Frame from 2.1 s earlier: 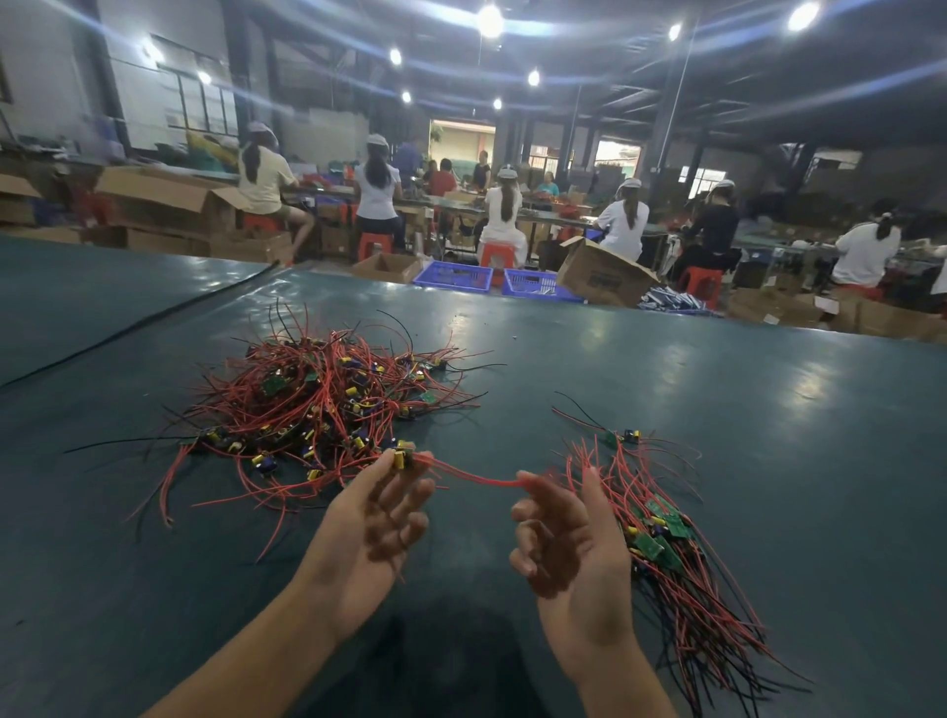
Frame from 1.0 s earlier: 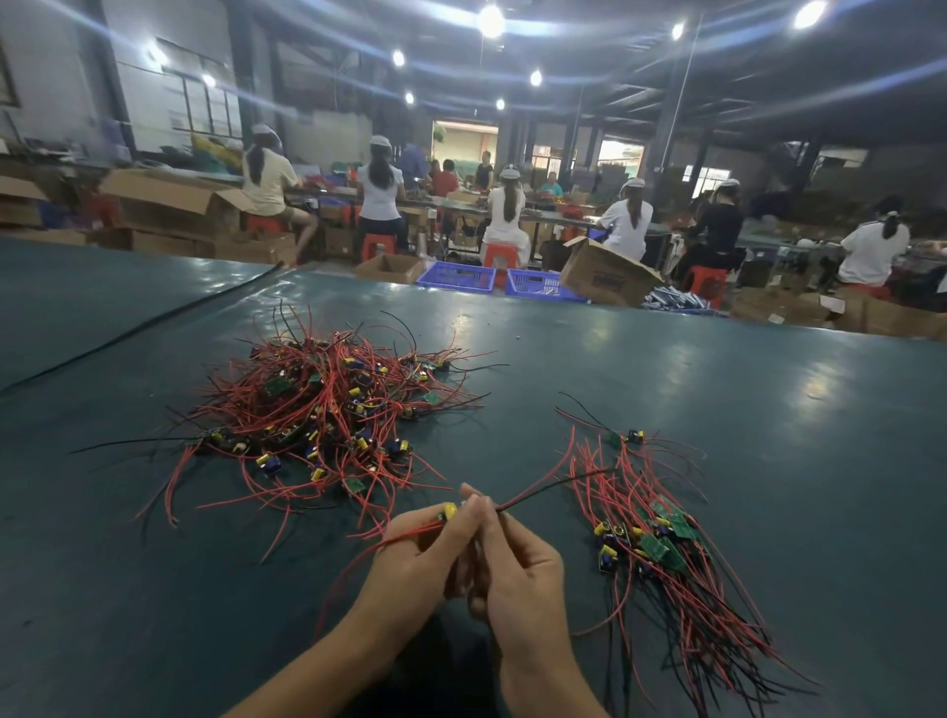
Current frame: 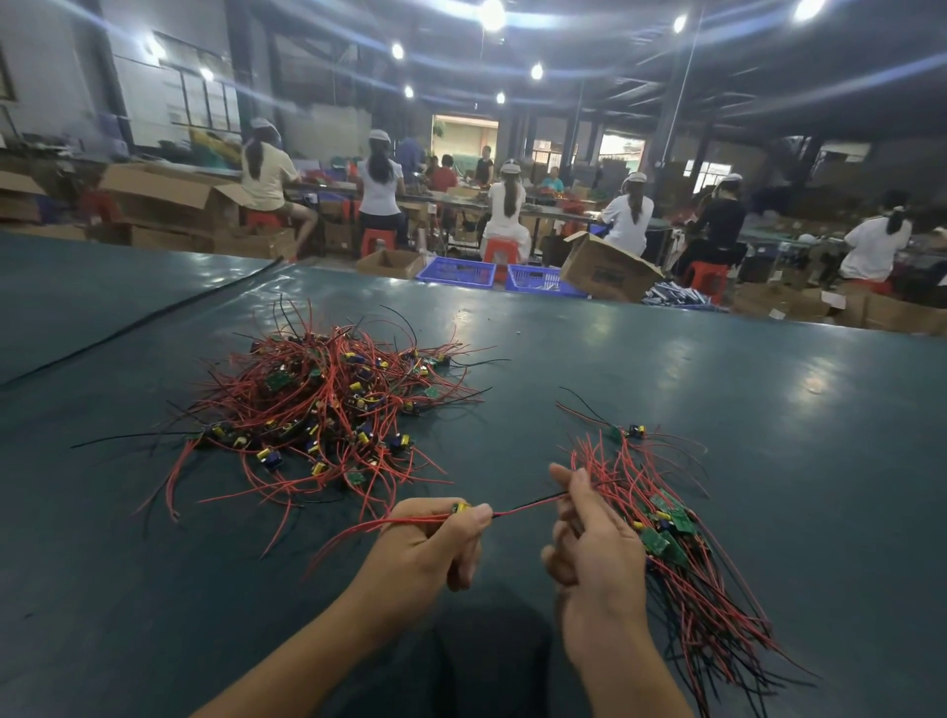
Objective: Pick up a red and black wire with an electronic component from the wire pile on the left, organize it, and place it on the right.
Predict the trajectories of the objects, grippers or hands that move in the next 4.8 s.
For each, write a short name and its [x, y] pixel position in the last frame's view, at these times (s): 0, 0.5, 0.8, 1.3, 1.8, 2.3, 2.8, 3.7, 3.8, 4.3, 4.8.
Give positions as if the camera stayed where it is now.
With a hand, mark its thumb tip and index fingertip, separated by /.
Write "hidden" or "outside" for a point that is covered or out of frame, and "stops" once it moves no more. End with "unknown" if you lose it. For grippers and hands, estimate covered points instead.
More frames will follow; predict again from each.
red and black wire with small circuit board: [462, 511] [485, 502] [623, 469] hidden hidden hidden hidden hidden hidden hidden hidden
red and black wire with small circuit board: [355, 477] [355, 477] [353, 480] [351, 485] [353, 479] [395, 489] [451, 518] [526, 513] [522, 506] [475, 534] [536, 492]
left hand: [490, 509]/[465, 568] [489, 510]/[479, 547] [450, 501]/[435, 514] [366, 493]/[365, 453] [358, 482]/[348, 472] [412, 491]/[403, 503] [463, 529]/[467, 485] [484, 550]/[463, 555] [488, 541]/[479, 533] [481, 553]/[520, 514] [407, 519]/[419, 505]
right hand: [568, 468]/[541, 468] [519, 478]/[469, 543] [645, 465]/[595, 493] [606, 485]/[604, 492] [586, 491]/[585, 485] [581, 491]/[579, 487] [570, 478]/[543, 486] [562, 478]/[540, 492] [561, 478]/[541, 490] [507, 490]/[490, 514] [582, 467]/[564, 486]

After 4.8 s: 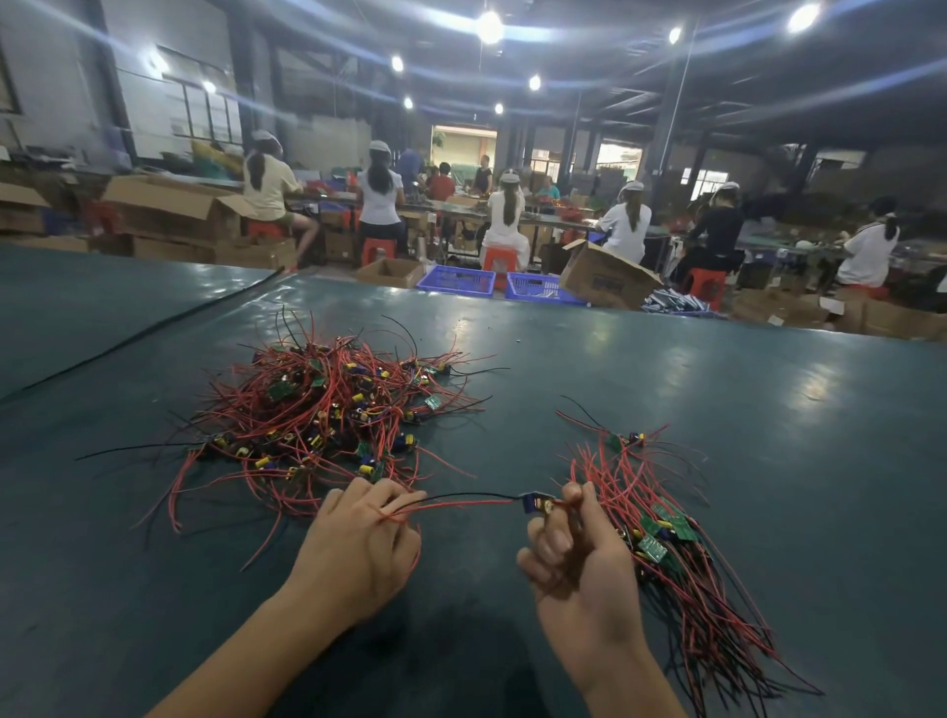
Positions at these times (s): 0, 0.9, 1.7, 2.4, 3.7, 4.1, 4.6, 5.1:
red and black wire with small circuit board: [537, 503] [455, 512] [451, 507] [433, 485] [450, 507] [458, 521] [454, 514] [468, 525]
left hand: [409, 530]/[421, 516] [478, 510]/[471, 532] [456, 493]/[458, 529] [429, 472]/[451, 495] [473, 497]/[485, 540] [493, 514]/[482, 554] [494, 508]/[484, 535] [501, 523]/[484, 564]
right hand: [582, 477]/[565, 497] [485, 516]/[463, 505] [573, 482]/[546, 479] [602, 470]/[562, 471] [478, 507]/[458, 515] [575, 482]/[572, 486] [543, 478]/[516, 501] [522, 490]/[507, 495]

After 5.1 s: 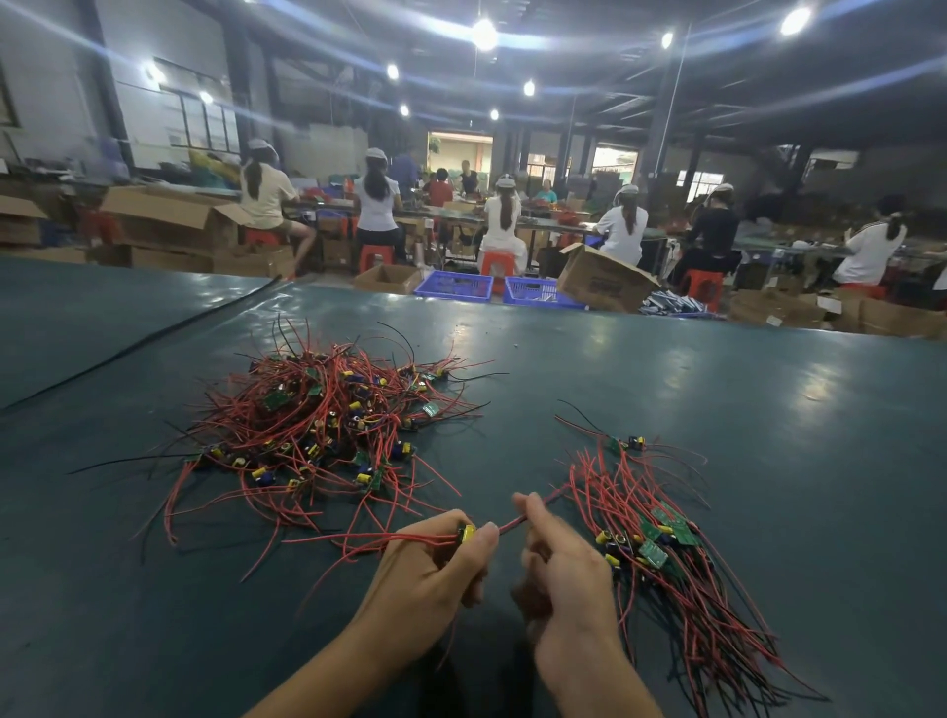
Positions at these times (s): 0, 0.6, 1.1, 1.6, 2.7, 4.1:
red and black wire with small circuit board: [465, 533] [450, 517] [584, 475] hidden hidden hidden
red and black wire with small circuit board: hidden hidden hidden [404, 547] [465, 519] [451, 520]
left hand: [497, 530]/[482, 572] [479, 518]/[470, 552] [469, 517]/[459, 553] [418, 542]/[438, 501] [489, 551]/[485, 499] [479, 517]/[487, 552]
right hand: [519, 496]/[505, 502] [506, 491]/[471, 521] [595, 481]/[572, 481] [593, 504]/[599, 502] [520, 494]/[492, 521] [479, 517]/[458, 528]

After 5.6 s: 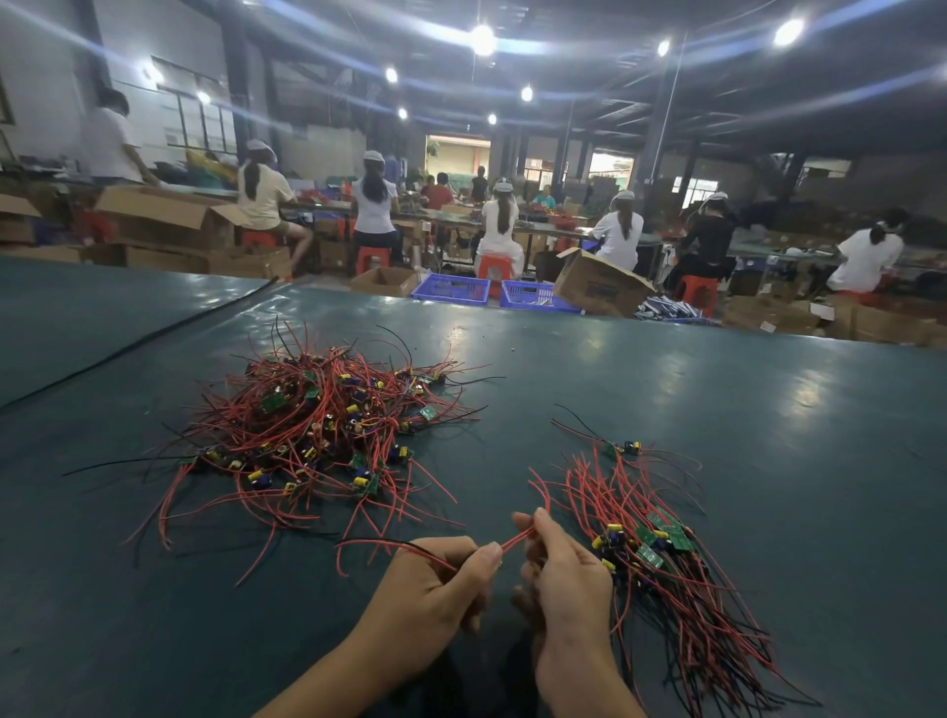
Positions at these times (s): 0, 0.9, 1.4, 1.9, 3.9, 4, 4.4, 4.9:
red and black wire with small circuit board: [476, 560] [480, 571] [472, 545] [482, 553] [484, 519] [473, 524] [451, 529] [457, 541]
left hand: [500, 545]/[486, 605] [486, 551]/[466, 611] [483, 530]/[472, 590] [489, 537]/[475, 598] unknown
right hand: [531, 510]/[503, 521] [591, 507]/[579, 504] [601, 484]/[579, 488] [493, 513]/[469, 531] [491, 512]/[482, 523] [479, 515]/[474, 527] [471, 520]/[462, 530] [479, 514]/[461, 524]

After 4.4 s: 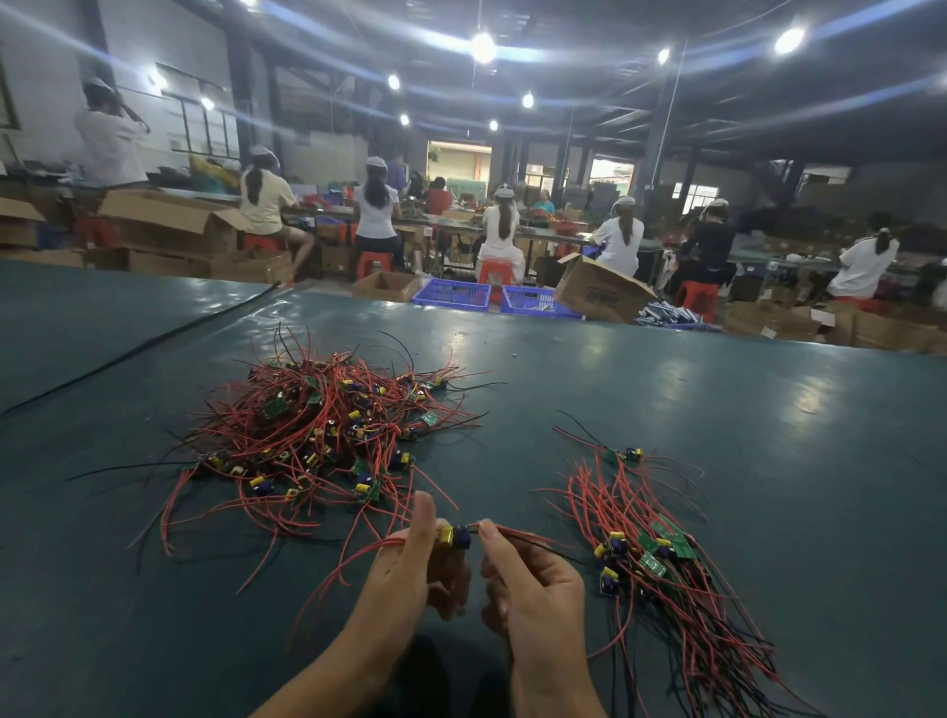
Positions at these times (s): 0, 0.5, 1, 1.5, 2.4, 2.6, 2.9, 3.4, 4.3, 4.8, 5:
red and black wire with small circuit board: [454, 537] [461, 549] [477, 564] [452, 541] [470, 559] [538, 513] [642, 520] hidden hidden hidden hidden
red and black wire with small circuit board: hidden hidden hidden hidden hidden hidden hidden [378, 527] [457, 522] [452, 531] [423, 494]
left hand: [450, 509]/[471, 560] [491, 534]/[489, 593] [506, 558]/[484, 623] [480, 530]/[496, 580] [483, 514]/[490, 597] [477, 555]/[454, 579] [383, 520]/[382, 478] [409, 523]/[398, 536] [429, 509]/[448, 534] [436, 519]/[451, 515] [402, 491]/[416, 488]
right hand: [475, 528]/[465, 538] [483, 522]/[464, 532] [592, 508]/[574, 510] [472, 519]/[447, 538] [479, 525]/[436, 581] [558, 499]/[517, 546] [661, 507]/[626, 517] [609, 505]/[592, 509] [481, 556]/[458, 536] [516, 524]/[496, 540] [521, 512]/[518, 526]

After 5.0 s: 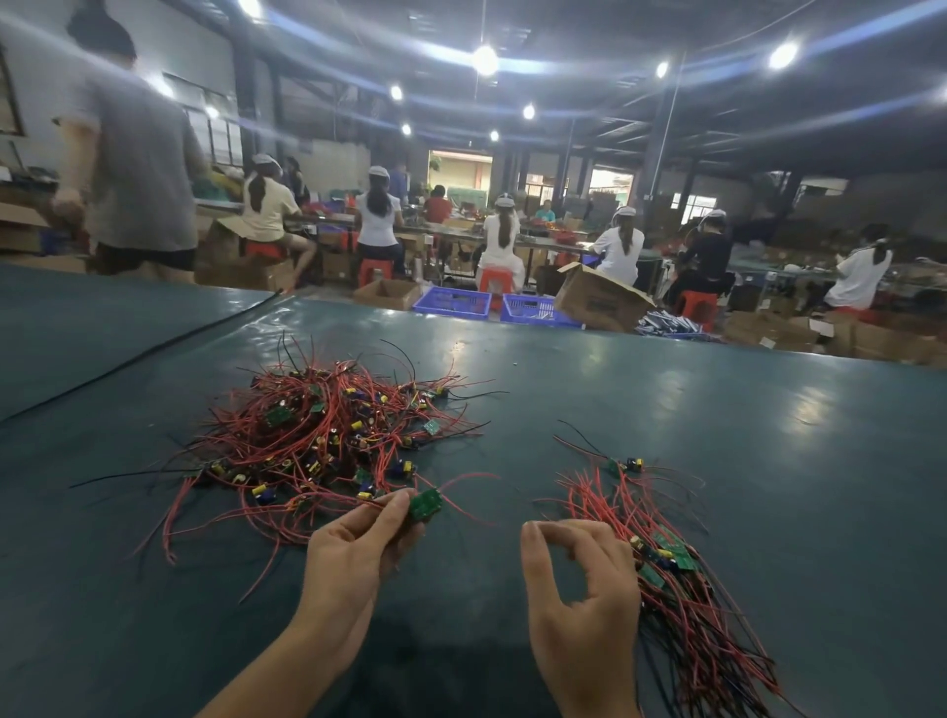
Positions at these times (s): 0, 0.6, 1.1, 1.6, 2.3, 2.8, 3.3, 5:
red and black wire with small circuit board: [426, 505] [483, 551] [476, 549] [454, 559] [458, 559] [472, 564] [443, 537] [494, 548]
left hand: [405, 502]/[419, 498] [463, 537]/[486, 522] [486, 541]/[494, 563] [495, 538]/[492, 583] [490, 551]/[482, 594] [507, 553]/[497, 584] [475, 530]/[461, 578] unknown
right hand: [525, 524]/[521, 538] [511, 529]/[487, 539] [490, 536]/[468, 534] [512, 528]/[489, 532] [582, 518]/[573, 503] [502, 534]/[472, 553] [579, 515]/[557, 509] [498, 535]/[477, 539]

